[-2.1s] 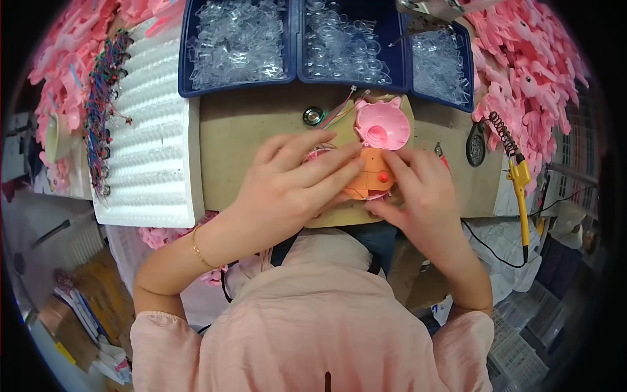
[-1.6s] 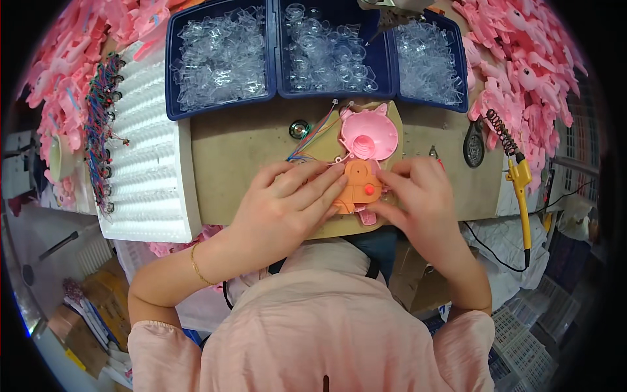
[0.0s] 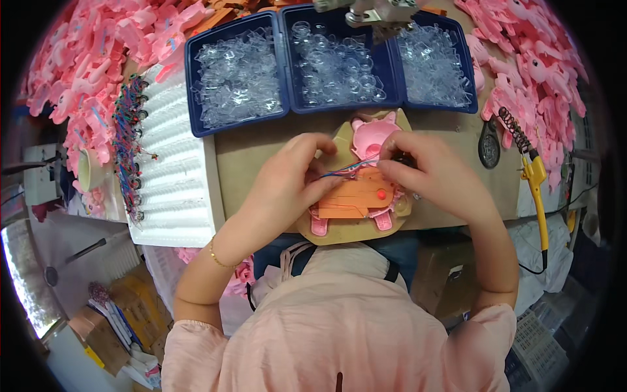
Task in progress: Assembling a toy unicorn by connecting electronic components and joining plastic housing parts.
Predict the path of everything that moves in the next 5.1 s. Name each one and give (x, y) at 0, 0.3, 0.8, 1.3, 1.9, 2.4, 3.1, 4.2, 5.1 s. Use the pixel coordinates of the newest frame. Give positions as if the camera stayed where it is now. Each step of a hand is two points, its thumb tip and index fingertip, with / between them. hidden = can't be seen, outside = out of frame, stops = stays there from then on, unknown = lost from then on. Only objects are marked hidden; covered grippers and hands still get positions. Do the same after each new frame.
small round speaker with wiring harness: (403, 159) (385, 148) (374, 155) stops
left hand: (340, 178)/(340, 157) (335, 186)/(335, 175) (343, 191)/(348, 178) (343, 188)/(340, 174) (335, 222)/(346, 198) (365, 221)/(377, 203) (346, 224)/(355, 202) (349, 232)/(371, 212) (343, 241)/(351, 221)
right hand: (387, 166)/(388, 157) (383, 155)/(384, 137) (382, 158)/(380, 143) (370, 242)/(366, 234) (418, 182)/(413, 153) (411, 215)/(414, 213) (395, 242)/(400, 234) (414, 236)/(407, 232) (403, 202)/(403, 193)

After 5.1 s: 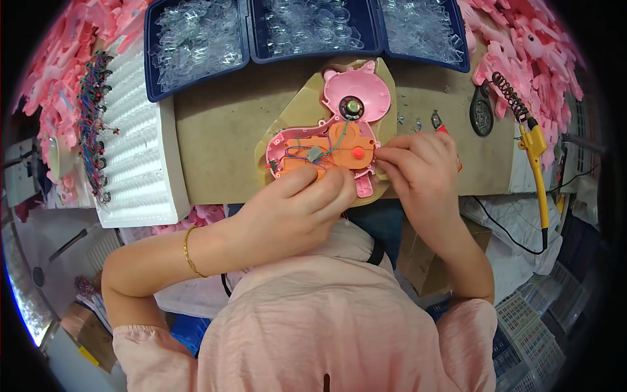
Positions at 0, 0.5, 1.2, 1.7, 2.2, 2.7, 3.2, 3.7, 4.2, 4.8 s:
pink unicorn shell half with legs and blue linkage: hidden hidden hidden hidden hidden hidden (148, 8) (144, 4) (76, 54) (159, 124)
clear plastic ring piece: hidden hidden hidden hidden hidden hidden hidden hidden (415, 165) (377, 167)
left hand: (316, 211)/(324, 187) (317, 209)/(348, 181) (320, 205)/(346, 182) (322, 205)/(339, 183) (316, 200)/(341, 178) (322, 207)/(334, 185) (322, 215)/(350, 187) (157, 4)/(120, 9) (80, 77)/(74, 66) (149, 157)/(170, 123)
right hand: (385, 164)/(384, 153) (387, 172)/(385, 159) (358, 110)/(363, 96) (353, 107)/(358, 97) (362, 125)/(368, 113) (381, 163)/(387, 151) (358, 10)/(356, 8) (386, 9)/outside (414, 174)/(412, 145) (386, 197)/(373, 178)

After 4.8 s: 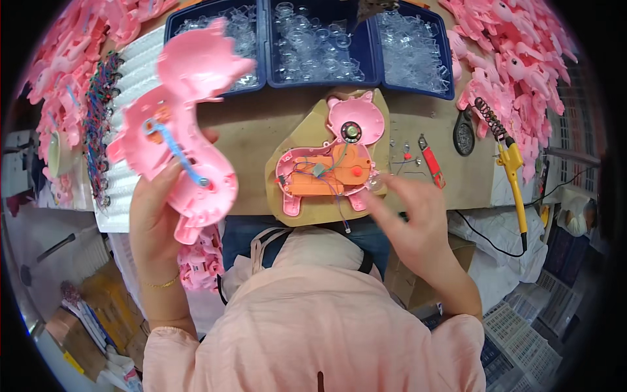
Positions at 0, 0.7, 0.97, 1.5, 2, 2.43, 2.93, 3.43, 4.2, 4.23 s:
pink unicorn shell half with legs and blue linkage: (179, 132) (277, 135) (283, 145) (306, 155) (310, 159) (329, 146) (360, 157) (358, 149) (337, 164) (338, 166)
left hand: (170, 162)/(188, 133) (281, 167)/(271, 129) (289, 177)/(278, 146) (313, 196)/(303, 175) (316, 198)/(299, 167) (293, 191)/(303, 154) (304, 198)/(310, 176) (322, 222)/(343, 188) (287, 250)/(305, 222) (280, 235)/(291, 207)
right hand: (379, 210)/(370, 193) (349, 230)/(337, 219) (340, 205)/(339, 188) (325, 192)/(326, 178) (327, 194)/(335, 188) (411, 154)/(413, 139) (355, 188)/(331, 141) (355, 175)/(335, 139) (357, 201)/(316, 147) (358, 201)/(318, 147)

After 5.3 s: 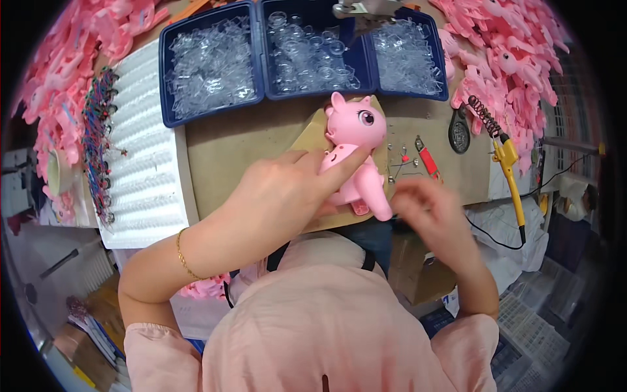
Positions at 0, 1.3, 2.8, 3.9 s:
black powered screwdriver with feed tubes: hidden outside (467, 52) (498, 76)
left hand: (325, 210)/(345, 155) (338, 203)/(350, 166) (359, 182)/(354, 133) (334, 170)/(345, 127)
right hand: (391, 203)/(388, 189) (343, 100)/(350, 102) unknown

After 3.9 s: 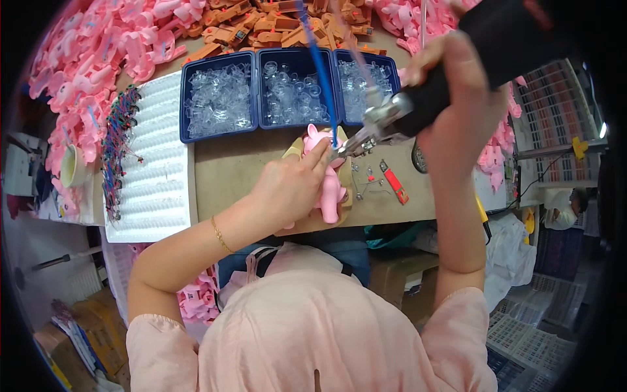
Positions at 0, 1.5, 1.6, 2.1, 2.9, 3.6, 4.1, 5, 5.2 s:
black powered screwdriver with feed tubes: (431, 96) (431, 92) (420, 104) (417, 60) (434, 85) (396, 105) (383, 24) stops
small clear plastic insert: hidden hidden hidden hidden hidden hidden (281, 198) (308, 188) hidden
left hand: (314, 186)/(323, 152) (240, 97)/(243, 94) (247, 86)/(245, 84) (249, 89)/(247, 80) (254, 226)/(252, 220) (294, 256)/(290, 254) (269, 209)/(275, 197) (297, 212)/(301, 179) (300, 217)/(301, 185)
right hand: (458, 44)/(440, 43) (457, 9)/(420, 18) (425, 30)/(403, 16) unknown

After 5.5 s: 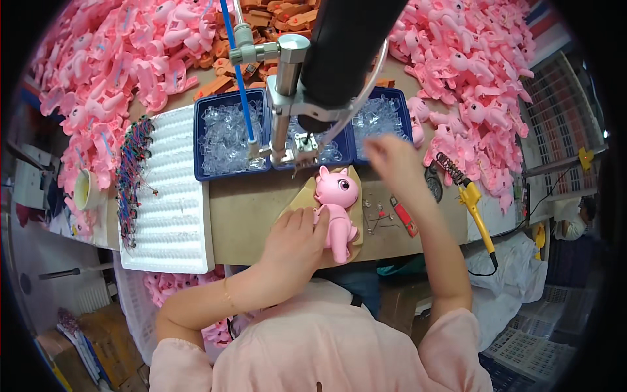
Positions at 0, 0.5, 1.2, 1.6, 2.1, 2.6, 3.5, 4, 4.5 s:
pink unicorn shell half: hidden (257, 195) (247, 242) (240, 254) (237, 254) (266, 255) (289, 273) hidden hidden
pink unicorn shell half with legs and blue linkage: (329, 214) (284, 212) (275, 255) (269, 251) (271, 248) (290, 273) (263, 269) hidden hidden
clear plastic ring piece: hidden (245, 190) (237, 242) (232, 248) (231, 244) (244, 274) hidden hidden hidden
small clear plastic insert: hidden hidden (307, 279) (277, 278) (284, 270) hidden hidden hidden hidden
left hand: (319, 248)/(323, 209) (254, 231)/(285, 207) (278, 287)/(281, 252) (279, 290)/(277, 265) (280, 284)/(278, 246) (299, 299)/(288, 261) (262, 275)/(291, 247) (162, 307)/(158, 288) (198, 235)/(180, 211)
right hand: (366, 155)/(365, 144) (366, 125)/(368, 114) (319, 281)/(310, 269) (282, 287)/(283, 275) (288, 285)/(288, 261) (290, 296)/(286, 250) (291, 301)/(276, 206) (308, 257)/(302, 241) (344, 238)/(342, 230)

